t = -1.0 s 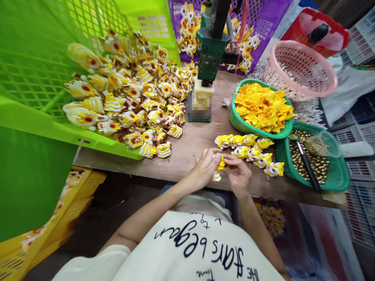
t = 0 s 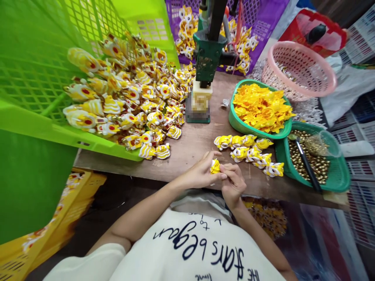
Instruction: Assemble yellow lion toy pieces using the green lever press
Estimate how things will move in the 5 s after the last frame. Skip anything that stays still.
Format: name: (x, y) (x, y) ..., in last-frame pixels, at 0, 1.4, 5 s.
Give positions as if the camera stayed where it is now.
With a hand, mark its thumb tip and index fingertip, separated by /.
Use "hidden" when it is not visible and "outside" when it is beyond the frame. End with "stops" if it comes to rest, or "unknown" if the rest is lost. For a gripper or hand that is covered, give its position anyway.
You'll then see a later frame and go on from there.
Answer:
yellow and white lion toy: (216, 167) (204, 135) (198, 109)
left hand: (226, 176)/(224, 156) (193, 128)/(194, 121) (189, 109)/(189, 106)

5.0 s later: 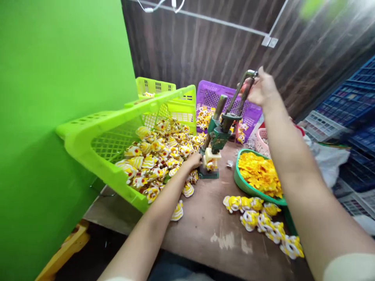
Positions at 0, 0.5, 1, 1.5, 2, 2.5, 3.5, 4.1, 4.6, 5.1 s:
yellow and white lion toy: (210, 165) (210, 165) (210, 165) (221, 184) (237, 216) (245, 223) (270, 244) (270, 244) (270, 244) (268, 239)
metal press lever: (241, 84) (254, 90) stops
left hand: (202, 165)/(202, 162) (204, 166)/(205, 164) (204, 166)/(205, 165) (200, 189)/(204, 178) (232, 210)/(230, 193) (247, 232)/(236, 200) (250, 251)/(247, 204) (256, 236)/(256, 199) (247, 242)/(256, 200) (254, 245)/(264, 216)

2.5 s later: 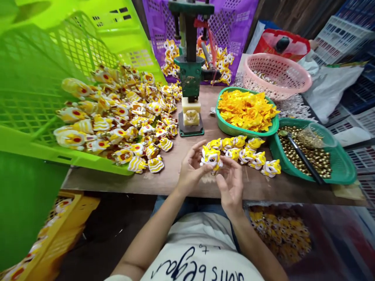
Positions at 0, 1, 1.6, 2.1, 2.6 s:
yellow and white lion toy: (211, 158) (245, 172) (245, 172) (245, 172) (244, 168)
left hand: (216, 167)/(207, 142) (229, 181)/(226, 144) (234, 169)/(234, 138) (226, 176)/(235, 139) (232, 176)/(243, 151)
right hand: (218, 174)/(224, 158) (243, 176)/(263, 169) (253, 173)/(280, 160) (242, 179)/(268, 156) (235, 175)/(245, 152)

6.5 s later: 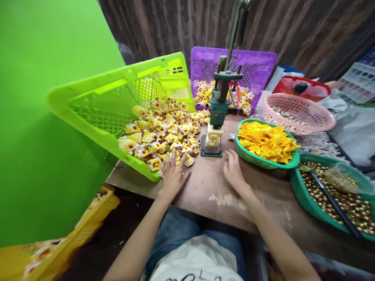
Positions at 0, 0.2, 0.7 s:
left hand: (188, 170)/(186, 155) (189, 166)/(187, 155) (192, 160)/(192, 156)
right hand: (225, 156)/(223, 145) (224, 144)/(225, 135) (246, 154)/(246, 149)

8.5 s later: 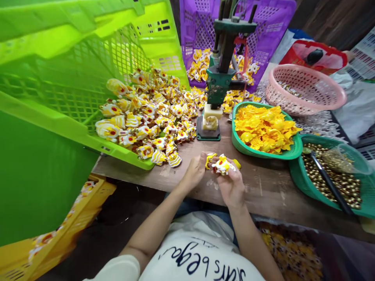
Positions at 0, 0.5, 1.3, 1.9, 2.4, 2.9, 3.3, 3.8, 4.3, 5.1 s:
striped lion body piece: (222, 165) (223, 168) (216, 175) (217, 178) (211, 171) (218, 173) (222, 176) (224, 178) (224, 173) (220, 170)
yellow and white lion face piece: (210, 161) (211, 163) (211, 164) (215, 166) (210, 161) (217, 163) (219, 164) (221, 165) (223, 166) (220, 164)
yellow lion head back piece: (236, 164) (236, 164) (236, 164) (236, 164) (233, 167) (231, 162) (225, 163) stops
left hand: (206, 153)/(218, 156) (209, 151)/(216, 148) (211, 156)/(221, 157) (217, 159)/(220, 159) (207, 149)/(215, 153) (214, 154)/(219, 152) (220, 158)/(223, 153) (223, 161)/(224, 154) (235, 177)/(230, 153) (225, 178)/(227, 149)
right hand: (229, 168)/(224, 159) (226, 171)/(221, 161) (212, 180)/(214, 167) (212, 181)/(213, 168) (239, 171)/(228, 162) (227, 167)/(230, 156) (224, 169)/(227, 159) (225, 170)/(228, 161) (227, 172)/(230, 163) (225, 171)/(226, 159)

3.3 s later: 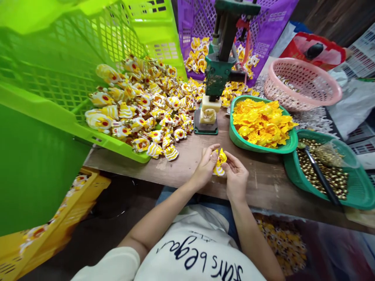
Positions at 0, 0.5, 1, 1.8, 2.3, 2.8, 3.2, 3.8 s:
striped lion body piece: (219, 169) (221, 171) (221, 166) (217, 163) (228, 164) (220, 162) (215, 152) (208, 123)
yellow and white lion face piece: (216, 157) (218, 158) (221, 159) (217, 157) (221, 157) (221, 150) (215, 141) (208, 115)
yellow lion head back piece: (222, 156) (223, 157) (224, 159) (222, 156) (226, 156) (222, 146) (216, 138) (210, 112)
left hand: (218, 151)/(220, 146) (220, 154)/(222, 147) (232, 169)/(227, 146) (222, 171)/(225, 142) (229, 166)/(225, 139) (220, 149)/(218, 146) (211, 139)/(208, 140) (196, 119)/(198, 111)
right hand: (221, 162)/(224, 153) (222, 163)/(225, 154) (224, 165)/(227, 156) (222, 164)/(223, 152) (220, 164)/(227, 149) (230, 149)/(221, 149) (223, 151)/(216, 144) (207, 129)/(209, 115)

